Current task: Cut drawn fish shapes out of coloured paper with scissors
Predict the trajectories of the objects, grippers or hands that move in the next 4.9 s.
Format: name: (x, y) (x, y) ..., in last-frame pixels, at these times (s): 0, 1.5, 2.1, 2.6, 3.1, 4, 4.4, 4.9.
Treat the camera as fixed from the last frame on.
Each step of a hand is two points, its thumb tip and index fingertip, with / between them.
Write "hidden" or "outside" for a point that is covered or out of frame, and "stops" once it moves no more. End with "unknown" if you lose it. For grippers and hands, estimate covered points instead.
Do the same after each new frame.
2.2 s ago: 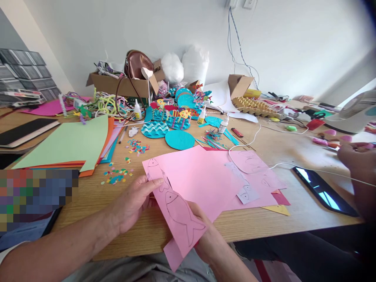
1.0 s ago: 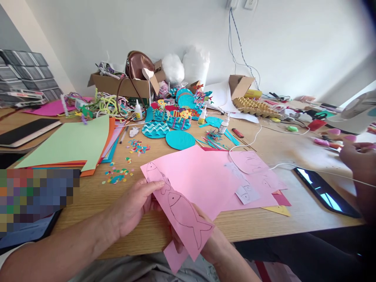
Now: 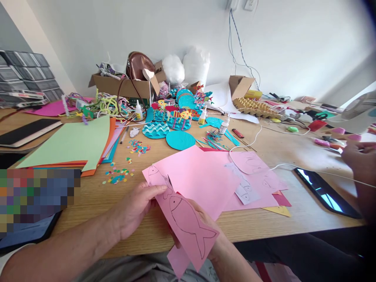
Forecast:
red-handled scissors: (179, 196) (178, 202) (176, 196) (179, 188) (181, 186) (156, 215) stops
pink paper strip with fish drawing: (175, 208) (163, 210) (162, 207) (153, 187) (141, 188) (133, 173) (135, 172) (136, 174)
left hand: (170, 185)/(179, 181) (166, 186)/(172, 185) (165, 185)/(172, 186) (152, 172)/(155, 171) (137, 183)/(135, 181) (139, 172)/(136, 177) (141, 173)/(139, 175) (142, 174)/(143, 179)
right hand: (177, 205)/(169, 215) (166, 194)/(178, 210) (163, 189)/(174, 206) (166, 183)/(174, 194) (165, 191)/(175, 189) (144, 201)/(150, 227) (145, 199)/(152, 222) (144, 197)/(150, 222)

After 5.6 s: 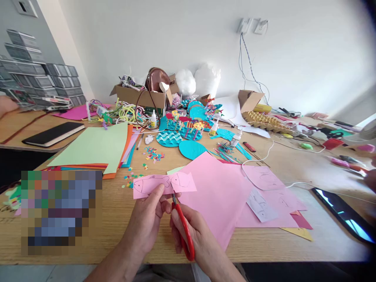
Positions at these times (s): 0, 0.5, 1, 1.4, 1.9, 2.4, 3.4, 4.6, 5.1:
red-handled scissors: (182, 223) (183, 224) (182, 225) (182, 225) (184, 225) (204, 198) (180, 174) (228, 258) (221, 264)
pink paper strip with fish drawing: (161, 185) (161, 187) (158, 190) (160, 191) (158, 196) (154, 190) (166, 192) (160, 157) (162, 166)
small pink paper piece with fish drawing: hidden hidden hidden hidden hidden (174, 191) (175, 186) (169, 158) (170, 167)
left hand: (167, 185)/(168, 185) (168, 188)/(171, 186) (167, 189)/(166, 188) (168, 190)/(167, 187) (170, 193)/(169, 189) (167, 198)/(164, 203) (163, 195)/(167, 190) (171, 160)/(170, 152) (171, 170)/(173, 164)
right hand: (171, 205)/(170, 229) (171, 207)/(170, 231) (171, 206)/(169, 231) (172, 207)/(172, 231) (175, 204)/(168, 225) (192, 204)/(199, 202) (175, 178)/(176, 177) (238, 263)/(222, 249) (233, 262)/(220, 262)

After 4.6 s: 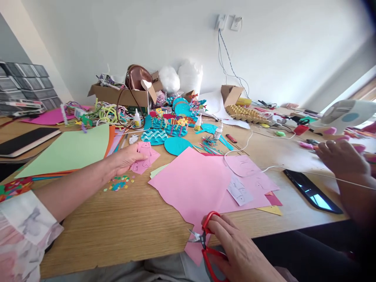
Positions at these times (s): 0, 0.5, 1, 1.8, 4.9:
red-handled scissors: (209, 243) (202, 250) (297, 198) (176, 229) (242, 180)
large pink paper sheet: (193, 186) (190, 188) (230, 170) (183, 177) (73, 152)
pink paper strip with fish drawing: (142, 157) (144, 165) (150, 169) hidden (160, 178)
small pink paper piece with fish drawing: (150, 157) (152, 165) (156, 173) hidden hidden
left hand: (153, 158)/(152, 151) (153, 168)/(155, 162) (156, 173)/(160, 160) (169, 162)/(181, 172) unknown
right hand: (217, 246)/(203, 236) (212, 246)/(200, 248) (261, 182)/(262, 186) (176, 213)/(179, 226) (238, 183)/(238, 181)

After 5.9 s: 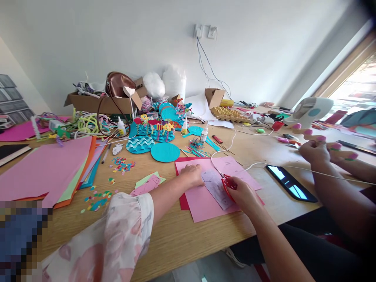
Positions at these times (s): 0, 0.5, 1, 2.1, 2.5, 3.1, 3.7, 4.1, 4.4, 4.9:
red-handled scissors: (226, 184) (239, 184) (198, 180) (149, 242) (146, 235) (149, 232) (151, 234) (153, 234) (154, 237) (157, 248)
lilac paper with fish drawings: (216, 186) (217, 177) (157, 198) (123, 180) (127, 182) (129, 184) (140, 191) (143, 196) (143, 199) (143, 205)
left hand: (205, 177)/(203, 172) (206, 176)/(205, 165) (144, 202)/(152, 188) (117, 189)/(118, 174) (121, 191)/(123, 174) (125, 196)/(127, 186) (132, 199)/(136, 186) (134, 204)/(141, 190) (133, 203)/(140, 190) (135, 207)/(140, 209)
right hand: (224, 184)/(223, 182) (224, 181)/(226, 181) (181, 186)/(182, 179) (132, 231)/(148, 246) (126, 225)/(141, 244) (129, 226)/(146, 244) (133, 227)/(148, 245) (135, 226)/(148, 246) (136, 231)/(150, 249) (143, 236)/(151, 266)

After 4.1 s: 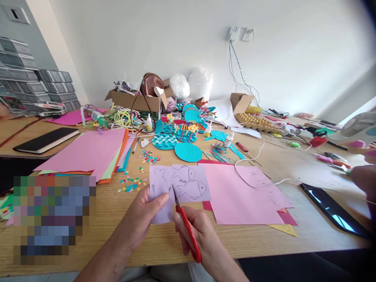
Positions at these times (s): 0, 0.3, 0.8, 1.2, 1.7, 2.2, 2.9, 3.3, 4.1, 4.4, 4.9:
red-handled scissors: (185, 223) (185, 226) (191, 235) (191, 236) (188, 232) (188, 234) (193, 238) (195, 236) (197, 234) (197, 229) (205, 232)
lilac paper with fish drawings: (179, 186) (177, 189) (178, 195) (179, 197) (180, 201) (177, 207) (183, 210) (186, 211) (193, 214) (197, 211) (197, 211)
lilac paper piece with one fish: hidden hidden hidden hidden hidden hidden hidden hidden hidden (168, 196) (171, 181)
left hand: (172, 192)/(175, 181) (169, 191)/(172, 181) (171, 195)/(174, 198) (173, 198)/(179, 192) (173, 203)/(181, 195) (177, 212)/(186, 204) (181, 213)/(188, 207) (185, 218)/(194, 213) (196, 216)/(203, 218) (178, 195)/(175, 195) (173, 178)/(176, 171)
right hand: (170, 212)/(178, 233) (170, 216)/(180, 236) (180, 221)/(183, 250) (179, 218)/(186, 249) (174, 220)/(182, 243) (175, 220)/(183, 248) (180, 221)/(182, 250) (182, 219)/(183, 251) (188, 215)/(183, 235) (193, 209)/(184, 232) (203, 211)/(194, 232)

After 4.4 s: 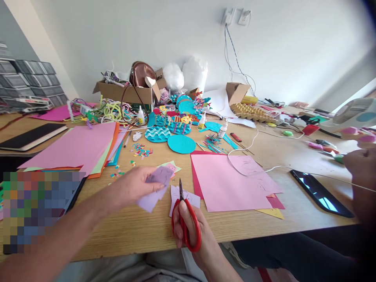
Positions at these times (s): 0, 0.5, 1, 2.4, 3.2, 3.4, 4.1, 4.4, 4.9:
red-handled scissors: (185, 218) (193, 220) (213, 205) (193, 183) (169, 221) (170, 220) (170, 217) (170, 218) (171, 221)
lilac paper with fish drawings: (185, 200) (185, 200) (188, 207) (158, 174) (148, 163) (150, 163) (150, 165) (152, 166) (154, 169)
lilac paper piece with one fish: (156, 187) (163, 173) (161, 170) hidden hidden hidden hidden hidden hidden
left hand: (167, 186)/(165, 186) (165, 171)/(169, 163) (180, 206)/(184, 198) (159, 185)/(158, 188) (155, 176)/(152, 180) (157, 176)/(154, 180) (159, 178)/(157, 180) (160, 179)/(158, 183) (163, 181)/(163, 182)
right hand: (181, 199)/(173, 221) (191, 200)/(182, 221) (196, 201)/(202, 207) (178, 182)/(184, 186) (158, 209)/(165, 229) (158, 207)/(165, 227) (158, 203)/(164, 225) (158, 202)/(164, 226) (162, 201)/(163, 228)

